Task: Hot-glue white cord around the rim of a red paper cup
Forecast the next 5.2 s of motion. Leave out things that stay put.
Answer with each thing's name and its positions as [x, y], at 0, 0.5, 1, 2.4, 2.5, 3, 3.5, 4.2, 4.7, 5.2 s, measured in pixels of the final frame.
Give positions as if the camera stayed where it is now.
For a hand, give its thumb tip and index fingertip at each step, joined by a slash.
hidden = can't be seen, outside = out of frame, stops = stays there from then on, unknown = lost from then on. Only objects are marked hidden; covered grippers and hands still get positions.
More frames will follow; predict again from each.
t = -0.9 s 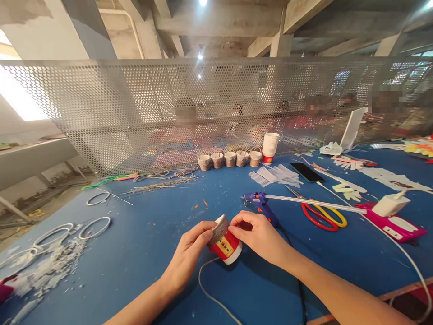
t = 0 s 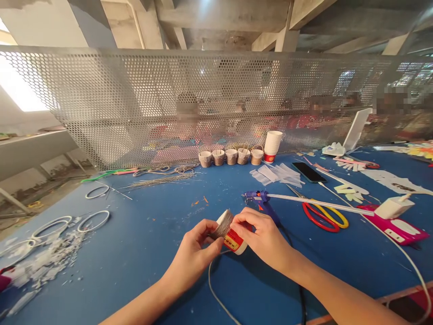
red paper cup: [230, 235] [227, 241] [226, 243] [225, 243] [225, 243] [222, 232] [218, 222] stops
white cord: [213, 292] [214, 294] [214, 294] [212, 291] [213, 291] [212, 286] [211, 274] stops
left hand: [225, 237]/[225, 235] [221, 238]/[223, 239] [220, 240]/[218, 243] [217, 232]/[215, 238] [216, 232]/[215, 238] [215, 231]/[214, 232] [211, 227]/[211, 224] [215, 235]/[221, 227] [216, 230]/[218, 227] [215, 230]/[218, 229]
right hand: [234, 223]/[234, 232] [235, 229]/[234, 238] [234, 232]/[235, 242] [232, 229]/[233, 236] [232, 229]/[234, 237] [234, 223]/[231, 229] [280, 239]/[276, 244] [235, 221]/[226, 223] [274, 210]/[283, 224] [254, 204]/[252, 209]

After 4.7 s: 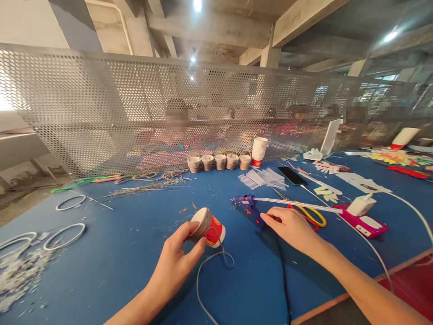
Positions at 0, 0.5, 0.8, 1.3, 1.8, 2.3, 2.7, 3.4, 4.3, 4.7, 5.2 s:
blue hot glue gun: [249, 205] [250, 204] [248, 225] [245, 234] [244, 239] [246, 235] [248, 233] [248, 232] [255, 206] [252, 202] [255, 207]
right hand: [261, 214]/[269, 228] [242, 209]/[241, 214] [240, 233]/[242, 240] [237, 240]/[244, 251] [236, 245]/[243, 255] [238, 240]/[249, 252] [240, 239]/[246, 251] [240, 238]/[247, 250] [247, 206]/[245, 221] [245, 204]/[249, 209] [228, 244]/[227, 244]

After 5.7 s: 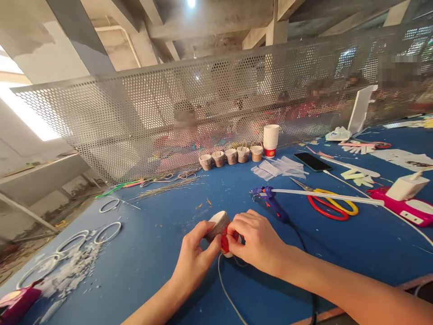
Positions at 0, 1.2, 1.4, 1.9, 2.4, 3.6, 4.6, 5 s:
red paper cup: [221, 232] [225, 245] [224, 244] [225, 234] [226, 235] [220, 221] stops
blue hot glue gun: [267, 198] [267, 198] [267, 198] [267, 198] [267, 198] [267, 198] [256, 230] [255, 233]
white cord: [223, 284] [228, 295] [227, 294] [225, 290] [225, 290] [220, 271] stops
left hand: [220, 235]/[222, 239] [218, 236]/[216, 244] [216, 234]/[216, 240] [216, 231]/[222, 222] [219, 238]/[224, 236] [214, 227]/[213, 224] [216, 225]/[216, 224] [217, 225]/[218, 225]
right hand: [234, 231]/[233, 241] [235, 229]/[238, 235] [236, 221]/[231, 220] [232, 231]/[221, 210] [232, 232]/[221, 213] [273, 227]/[287, 243] [248, 234]/[260, 246] [246, 237]/[256, 247]

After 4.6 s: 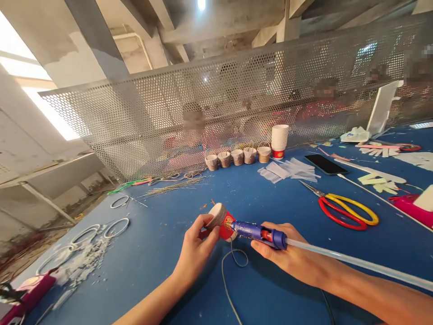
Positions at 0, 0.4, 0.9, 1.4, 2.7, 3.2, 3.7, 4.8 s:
red paper cup: [223, 223] [224, 223] [223, 224] [225, 228] [223, 227] [220, 226] [223, 228] [225, 239]
blue hot glue gun: [261, 235] [260, 238] [260, 240] [264, 231] [268, 215] [266, 206] stops
white cord: [223, 274] [223, 272] [223, 273] [223, 273] [223, 272] [221, 276] [224, 285] [226, 293]
left hand: [219, 226]/[220, 226] [221, 227]/[221, 226] [219, 229]/[221, 228] [220, 229]/[222, 227] [216, 227]/[217, 226] [215, 227]/[217, 224] [219, 232]/[223, 229] [221, 240]/[225, 245]
right hand: [252, 238]/[265, 252] [250, 242]/[261, 252] [251, 244]/[262, 252] [254, 236]/[266, 250] [259, 218]/[270, 243] [266, 214]/[268, 215] [231, 239]/[231, 240] [235, 231]/[238, 242]

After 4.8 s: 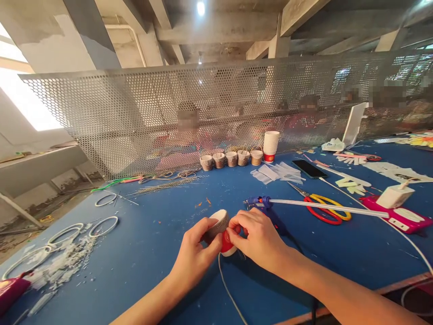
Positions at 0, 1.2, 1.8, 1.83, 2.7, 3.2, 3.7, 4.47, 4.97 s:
red paper cup: [223, 234] [224, 241] [222, 241] [222, 241] [221, 239] [230, 214] [230, 220] [228, 216] [228, 216]
white cord: [224, 283] [227, 289] [227, 290] [228, 290] [227, 290] [220, 280] [217, 284] [219, 258] [219, 258]
left hand: [219, 234]/[222, 239] [221, 237]/[224, 233] [221, 233]/[221, 235] [221, 233]/[221, 235] [203, 216]/[215, 221] [193, 204]/[196, 211] [212, 223]/[214, 223] [193, 208]/[199, 205] unknown
right hand: [232, 226]/[235, 236] [235, 225]/[237, 235] [233, 228]/[236, 236] [232, 228]/[235, 236] [225, 239]/[220, 217] [235, 218]/[231, 197] [240, 224]/[228, 202] [237, 220]/[230, 201] outside/[284, 317]

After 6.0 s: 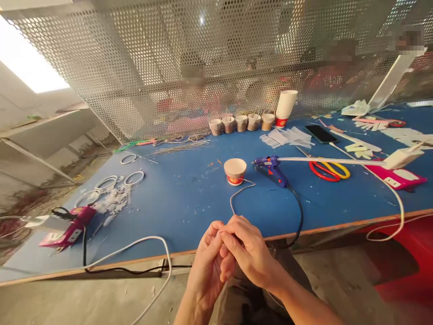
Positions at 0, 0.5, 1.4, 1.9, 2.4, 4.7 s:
left hand: [223, 232]/[225, 231] [221, 210]/[221, 207] [216, 212]/[217, 209] [211, 211]/[223, 216] [218, 224]/[216, 220] [153, 164]/[154, 158]
right hand: [225, 233]/[221, 246] [223, 213]/[220, 216] [215, 221]/[214, 223] [224, 209]/[223, 217] [248, 205]/[251, 221] [167, 170]/[167, 173]

